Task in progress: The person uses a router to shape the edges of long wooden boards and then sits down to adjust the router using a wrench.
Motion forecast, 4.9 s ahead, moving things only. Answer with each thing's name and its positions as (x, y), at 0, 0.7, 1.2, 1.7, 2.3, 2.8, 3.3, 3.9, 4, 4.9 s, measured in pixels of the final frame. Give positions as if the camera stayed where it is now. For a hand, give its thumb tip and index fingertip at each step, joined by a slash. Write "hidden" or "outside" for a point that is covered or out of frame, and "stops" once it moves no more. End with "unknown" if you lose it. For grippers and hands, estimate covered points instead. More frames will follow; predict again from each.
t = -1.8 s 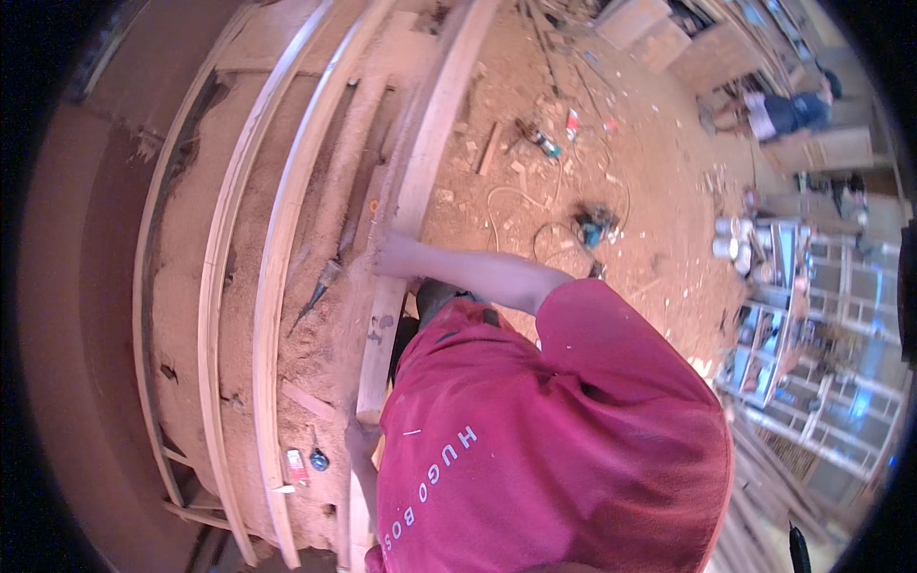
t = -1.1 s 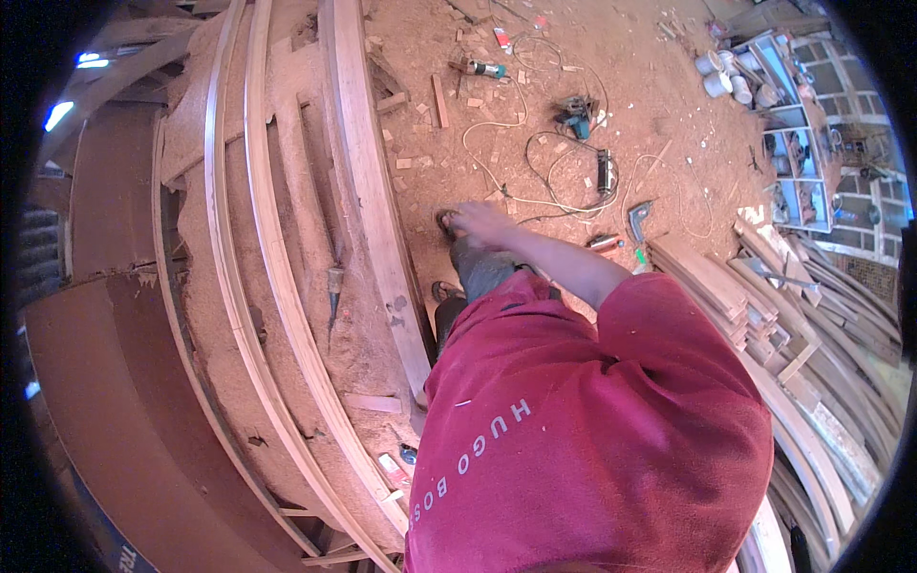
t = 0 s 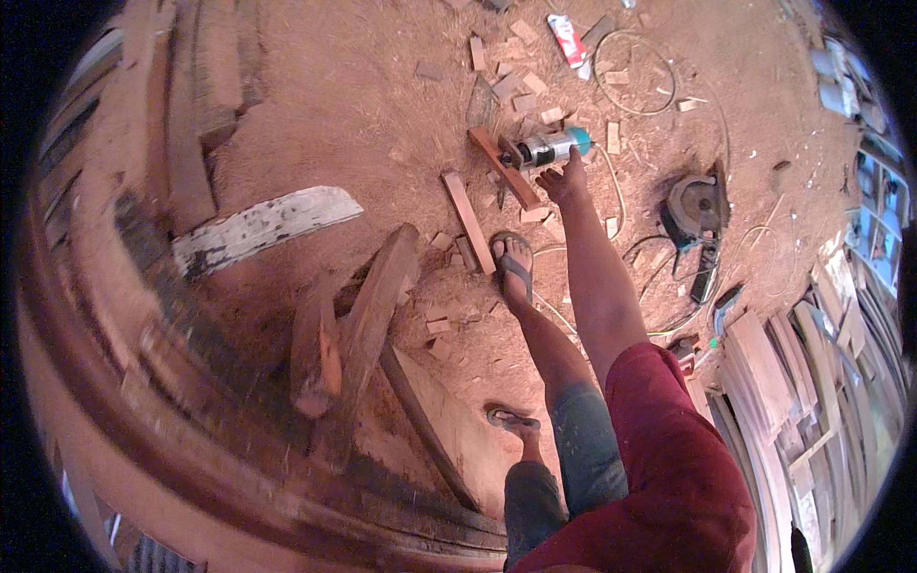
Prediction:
teal and silver trim router with wooden guide fence: (542, 150) (596, 243) (653, 531) (635, 542) outside outside outside outside outside outside
long wide wooden board with dark patches: (129, 451) (166, 421) (301, 509) (306, 527) (316, 533) outside outside (404, 532) (402, 527) (360, 502)
left hand: (385, 532)/(324, 554) (385, 540)/(314, 557) (364, 552)/(293, 555) (372, 554)/(300, 554) (370, 551)/(302, 546) outside outside outside/(426, 560) outside/(428, 556) outside/(427, 561)
right hand: (573, 146)/(559, 158) (622, 225)/(593, 217) (684, 523)/(661, 507) (660, 540)/(641, 518) outside outside outside outside outside outside

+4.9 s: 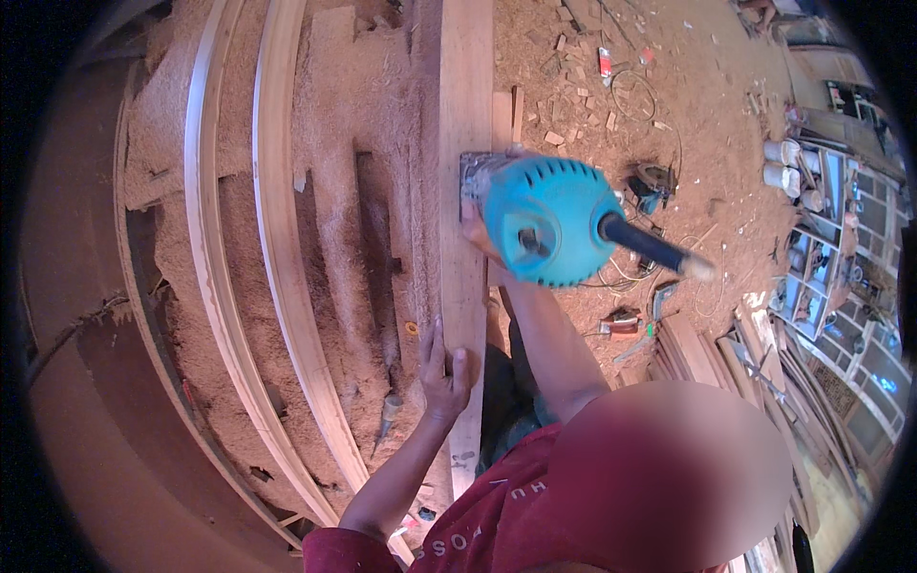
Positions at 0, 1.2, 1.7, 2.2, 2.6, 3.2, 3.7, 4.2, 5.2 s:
teal and silver trim router with wooden guide fence: (537, 215) outside outside outside outside outside outside outside outside
long wide wooden board with dark patches: (464, 132) (461, 135) (466, 121) (473, 101) (481, 102) (487, 102) (494, 99) (505, 101) (511, 97)
left hand: (462, 353)/(438, 323) (464, 355)/(436, 328) (466, 359)/(440, 330) (483, 364)/(443, 332) (495, 376)/(442, 339) (495, 382)/(442, 345) (492, 369)/(443, 336) (485, 351)/(444, 325) (464, 315)/(439, 301)
right hand: (469, 194)/(489, 162) outside outside outside outside unknown

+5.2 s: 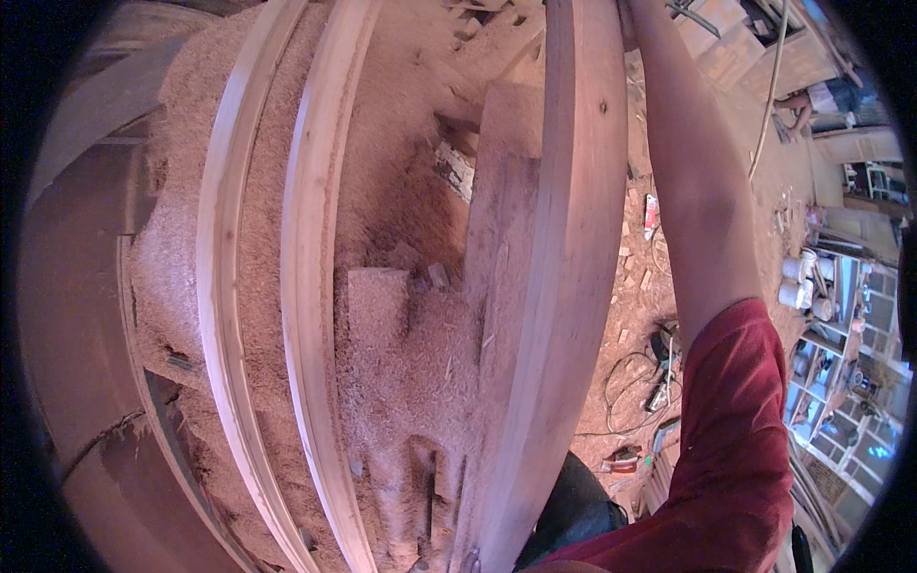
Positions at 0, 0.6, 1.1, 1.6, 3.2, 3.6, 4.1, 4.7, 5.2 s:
teal and silver trim router with wooden guide fence: (630, 17) (711, 119) outside outside outside outside outside (539, 555) (523, 545)
long wide wooden board with dark patches: (565, 329) (520, 335) (478, 515) (474, 527) (482, 520) (488, 507) (480, 501) (487, 479) (484, 513)
left hand: (492, 538)/(472, 523) (492, 552)/(480, 538) outside/(462, 571) outside outside outside outside outside outside
right hand: outside (639, 142)/(724, 110) outside/(538, 569) outside outside outside outside (509, 560)/(573, 557) outside/(574, 568)

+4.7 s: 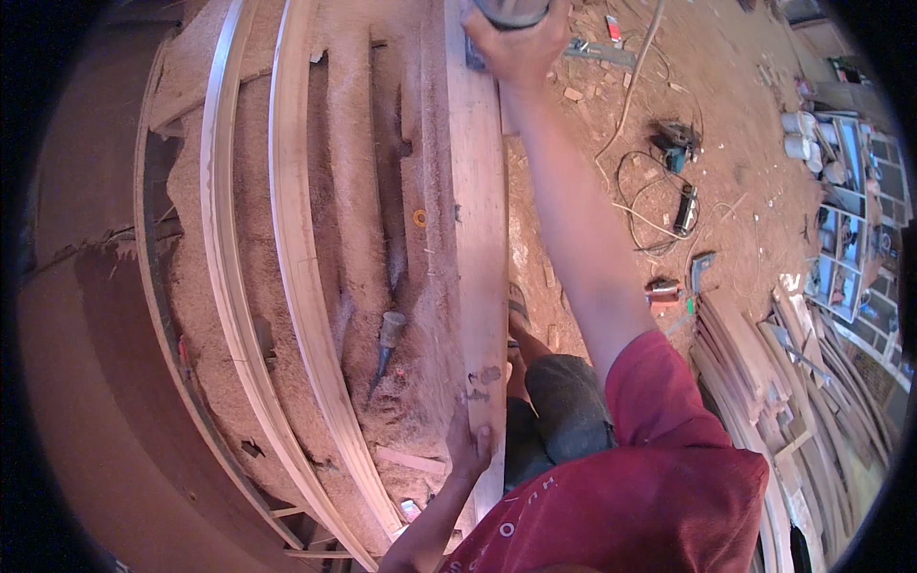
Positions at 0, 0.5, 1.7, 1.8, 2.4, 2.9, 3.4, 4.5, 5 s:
teal and silver trim router with wooden guide fence: (507, 17) (508, 94) (505, 540) (509, 533) (518, 460) (534, 432) (537, 377) (639, 402) (568, 491)
long wide wooden board with dark patches: (477, 165) (476, 191) (477, 395) (485, 396) (485, 386) (484, 399) (485, 374) (473, 382) (481, 429)
left hand: (485, 425)/(463, 399) (473, 421)/(460, 396) (450, 469)/(465, 446) (456, 474)/(467, 449) (472, 481)/(471, 462) (473, 482)/(473, 465) (476, 483)/(474, 464) (492, 362)/(441, 324) (464, 432)/(441, 400)
right hand: (459, 3)/outside outside (507, 526)/(516, 523) (505, 517)/(516, 514) (499, 455)/(510, 442) (488, 437)/(523, 428) (478, 390)/(549, 364) (601, 414)/(627, 385) (530, 505)/(549, 473)

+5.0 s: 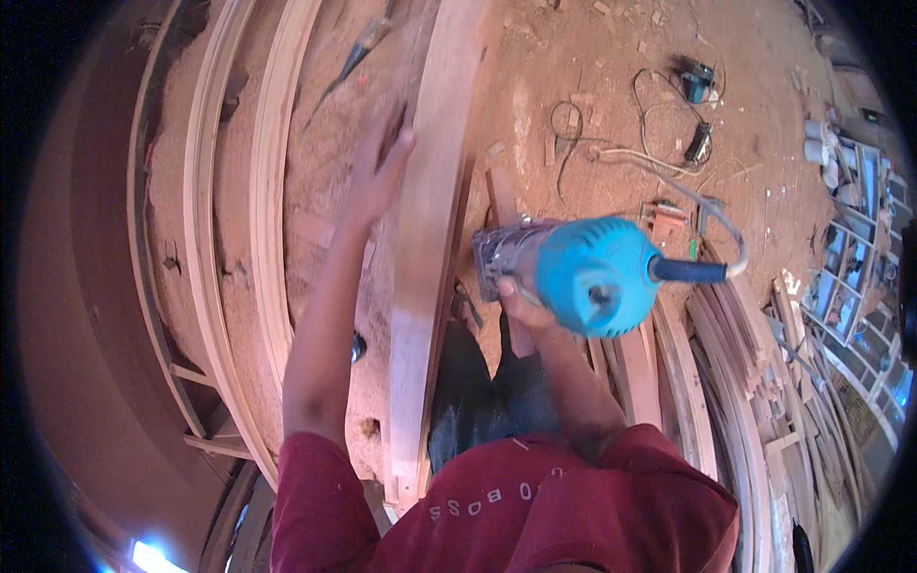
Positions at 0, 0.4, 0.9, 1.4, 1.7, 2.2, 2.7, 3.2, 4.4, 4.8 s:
teal and silver trim router with wooden guide fence: (566, 268) (536, 386) (475, 469) (435, 494) (426, 498) (427, 488) (447, 445) (466, 387) (478, 210) (497, 120)
long wide wooden board with dark patches: (438, 158) (426, 240) (429, 285) (427, 317) (426, 309) (426, 317) (426, 311) (432, 284) (424, 273) (432, 218)
left hand: (414, 134)/(396, 103) (444, 319)/(396, 257) (465, 193)/(421, 128) (423, 246)/(416, 202) (417, 235)/(402, 194) (418, 241)/(405, 200) (416, 246)/(404, 205) (386, 233)/(391, 201) (397, 248)/(403, 219) (409, 253)/(405, 223)
right hand: (495, 285)/(534, 229) (471, 386)/(500, 346) (434, 460)/(480, 431) (428, 479)/(446, 474) (420, 481)/(437, 480) (429, 471)/(441, 469) (430, 414)/(446, 402) (429, 366)/(433, 352) (411, 230)/(469, 198) (416, 152)/(497, 116)

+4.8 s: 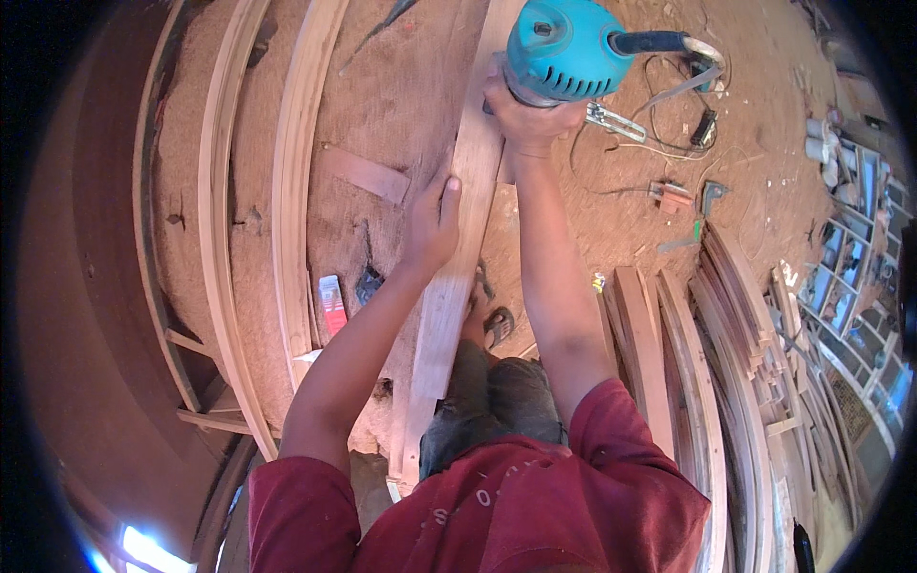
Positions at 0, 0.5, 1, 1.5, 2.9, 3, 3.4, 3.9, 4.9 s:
teal and silver trim router with wooden guide fence: (559, 57) outside outside outside hidden hidden hidden outside hidden
long wide wooden board with dark patches: (479, 150) (489, 94) (500, 57) (512, 32) outside outside outside outside outside
left hand: (454, 181)/(448, 156) (464, 189)/(449, 160) (465, 203)/(446, 170) (466, 210)/(446, 174) (460, 231)/(432, 195) (458, 222)/(430, 190) outside outside outside
right hand: (480, 77)/(559, 54) (499, 6)/outside outside outside unknown

